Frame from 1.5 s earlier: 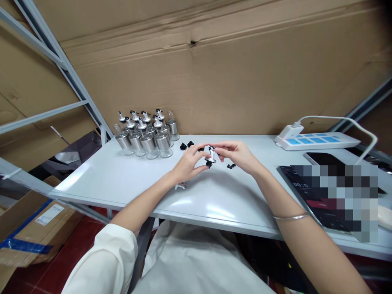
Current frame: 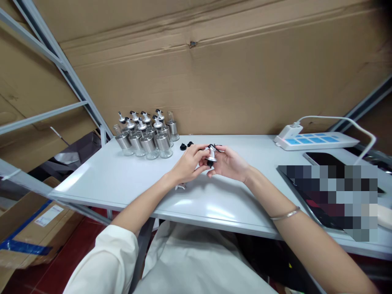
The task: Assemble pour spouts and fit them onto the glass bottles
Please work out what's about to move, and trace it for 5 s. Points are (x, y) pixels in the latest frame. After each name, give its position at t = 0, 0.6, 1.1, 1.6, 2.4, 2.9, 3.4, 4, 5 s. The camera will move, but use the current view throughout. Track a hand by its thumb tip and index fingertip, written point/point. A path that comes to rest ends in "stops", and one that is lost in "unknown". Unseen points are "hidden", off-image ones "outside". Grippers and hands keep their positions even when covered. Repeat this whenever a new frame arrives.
left hand: (208, 166)/(211, 156) (209, 168)/(211, 157) (206, 164)/(207, 156) (207, 163)/(207, 155) (205, 157)/(207, 151) (202, 153)/(204, 147) (207, 158)/(208, 151) (209, 162)/(207, 156) (211, 164)/(209, 163)
right hand: (213, 148)/(206, 158) (214, 150)/(210, 155) (213, 146)/(206, 151) (207, 147)/(205, 149) (203, 152)/(204, 160) (209, 146)/(206, 150) (211, 144)/(205, 155) (212, 151)/(215, 167) (208, 151)/(216, 166)

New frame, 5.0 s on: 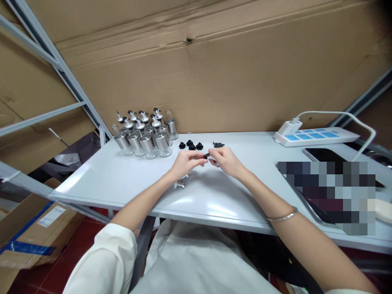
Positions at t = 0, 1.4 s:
right hand: (206, 149)/(215, 164) (207, 154)/(208, 154)

